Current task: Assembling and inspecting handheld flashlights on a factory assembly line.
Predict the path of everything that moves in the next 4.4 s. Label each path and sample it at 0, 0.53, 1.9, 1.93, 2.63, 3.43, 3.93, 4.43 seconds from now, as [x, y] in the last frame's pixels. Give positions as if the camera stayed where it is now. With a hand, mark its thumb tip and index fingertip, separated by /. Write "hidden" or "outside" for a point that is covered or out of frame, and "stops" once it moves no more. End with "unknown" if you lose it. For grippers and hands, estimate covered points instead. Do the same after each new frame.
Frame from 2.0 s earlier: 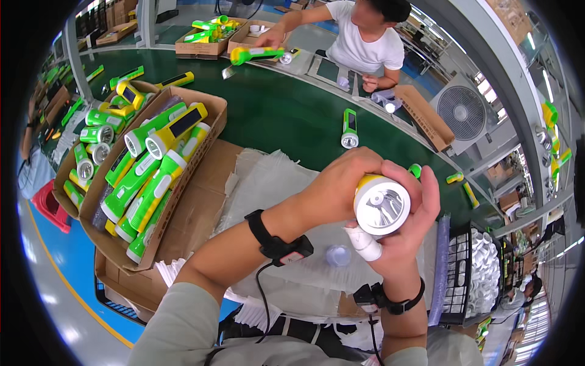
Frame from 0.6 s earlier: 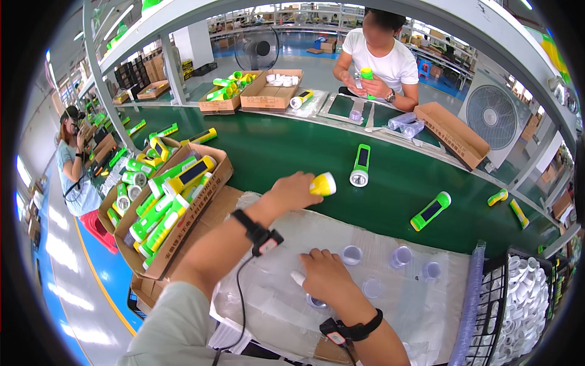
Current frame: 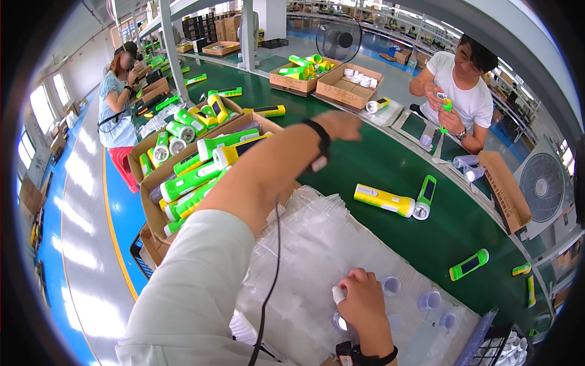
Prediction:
green and yellow flashlight: [265, 112] [265, 112] outside outside [364, 349] [362, 310] [359, 310] [357, 303]
left hand: [353, 139]/[351, 130] [259, 113]/[263, 100] outside outside [373, 362]/[409, 336] [356, 339]/[379, 300] [353, 330]/[374, 298] [354, 324]/[375, 294]
right hand: [335, 291]/[341, 287] [331, 301]/[339, 292] [434, 365]/[453, 352] outside/[453, 354] [368, 352]/[413, 313] [324, 360]/[371, 319] [328, 344]/[360, 311] [339, 326]/[362, 296]

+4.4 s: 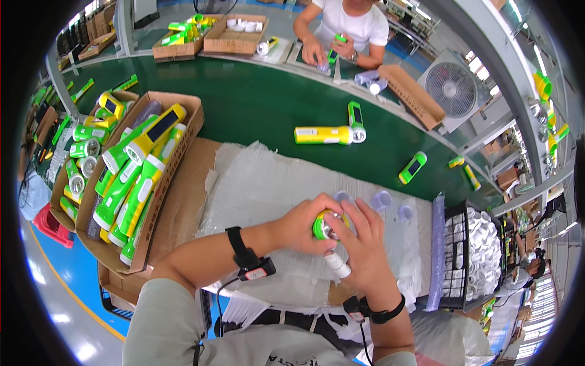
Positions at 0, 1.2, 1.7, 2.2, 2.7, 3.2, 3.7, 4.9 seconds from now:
clear round lens: hidden hidden hidden hidden hidden hidden [363, 232] [336, 223]
left hand: [335, 245]/[339, 211] [335, 246]/[342, 210] [334, 229]/[349, 221] [336, 232]/[350, 220] [328, 256]/[343, 216] [332, 253]/[342, 218] [324, 243]/[330, 208] [335, 252]/[339, 210]
right hand: [326, 252]/[331, 216] [346, 245]/[345, 228] [348, 248]/[345, 234] [357, 252]/[347, 236] [343, 260]/[343, 233] [339, 265]/[330, 232] [358, 241]/[366, 226] [341, 218]/[341, 198]

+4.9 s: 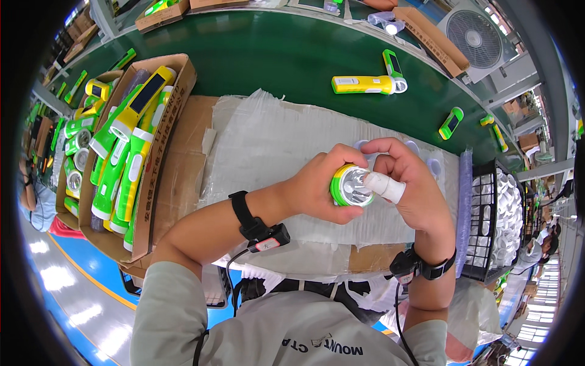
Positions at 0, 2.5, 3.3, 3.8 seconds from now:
green and yellow flashlight: [350, 186] [376, 168] [351, 172] [353, 180]
white plastic bezel ring: hidden hidden [441, 193] [395, 193]
clear round lens: [356, 185] [383, 166] [356, 171] [361, 179]
left hand: [357, 218]/[360, 166] [386, 187]/[387, 157] [355, 204]/[359, 147] [361, 209]/[363, 158]
right hand: [363, 178]/[362, 152] [429, 216]/[425, 207] [435, 214]/[452, 162] [410, 220]/[375, 167]

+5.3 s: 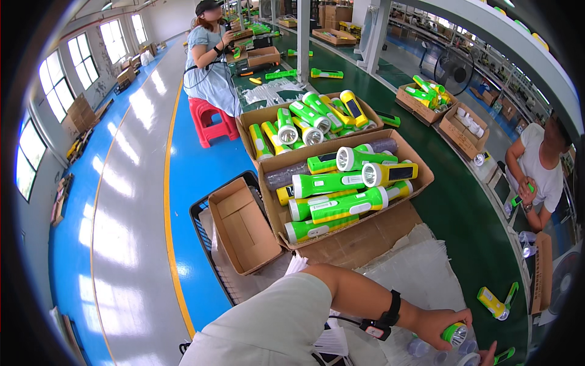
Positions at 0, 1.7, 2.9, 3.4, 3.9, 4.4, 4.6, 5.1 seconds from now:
green and yellow flashlight: [454, 334] [444, 334] [441, 333] [447, 332] [444, 340] [444, 338] stops
white plastic bezel ring: [469, 361] [456, 340] [456, 339] [458, 342] [458, 345] [458, 345] [461, 338] [459, 341]
left hand: [443, 348]/[465, 326] [426, 339]/[450, 336] [438, 340]/[456, 342] [439, 342]/[457, 343] [436, 347]/[455, 346] [437, 348]/[457, 348] [440, 343]/[460, 343] [439, 343]/[457, 344]
right hand: outside/[494, 341] [443, 350]/[471, 312] [442, 337]/[468, 324] [447, 341]/[471, 324] [445, 354]/[468, 334] [446, 344]/[470, 328] stops

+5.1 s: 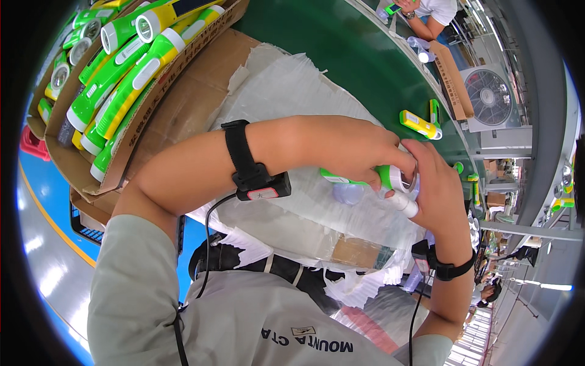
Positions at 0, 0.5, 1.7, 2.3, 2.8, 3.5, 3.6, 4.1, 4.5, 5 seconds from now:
green and yellow flashlight: [373, 177] [403, 165] [407, 203] [351, 64] [375, 53] stops
green and yellow flashlight: outside outside outside outside outside outside outside outside outside [418, 278]
white plastic bezel ring: [404, 178] [430, 164] [429, 210] [376, 56] [395, 48] stops
left hand: [376, 187]/[403, 182] [392, 188]/[422, 152] [378, 218]/[393, 179] [349, 70]/[341, 49] [351, 20]/[335, 11] outside outside outside unknown
right hand: [385, 185]/[408, 152] [416, 154]/[425, 144] [416, 196]/[422, 179] [369, 221]/[375, 212] [374, 228]/[377, 219] [370, 233]/[376, 224] [371, 233]/[376, 224] [369, 228]/[373, 219] [381, 233]/[390, 224] [422, 272]/[425, 257]

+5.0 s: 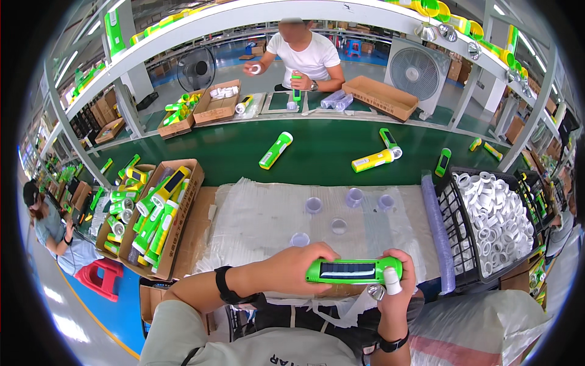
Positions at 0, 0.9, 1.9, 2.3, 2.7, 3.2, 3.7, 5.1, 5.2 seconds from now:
green and yellow flashlight: [354, 271] [322, 255] [299, 254] [285, 226] [307, 227] [311, 223] [291, 229] [258, 178] [260, 184]
left hand: [326, 286]/[334, 259] [331, 271]/[338, 234] [325, 276]/[328, 243] [306, 248]/[314, 209] [332, 242]/[340, 216] [335, 238]/[340, 209] [309, 252]/[311, 217] [254, 184]/[259, 166] [270, 189]/[272, 172]
right hand: [387, 266]/[389, 252] [336, 246]/[345, 206] [288, 301]/[299, 221] [289, 263]/[291, 218] [319, 262]/[322, 224] [322, 255]/[329, 220] [315, 265]/[319, 239] [495, 244]/[495, 244] [461, 189]/[462, 189]

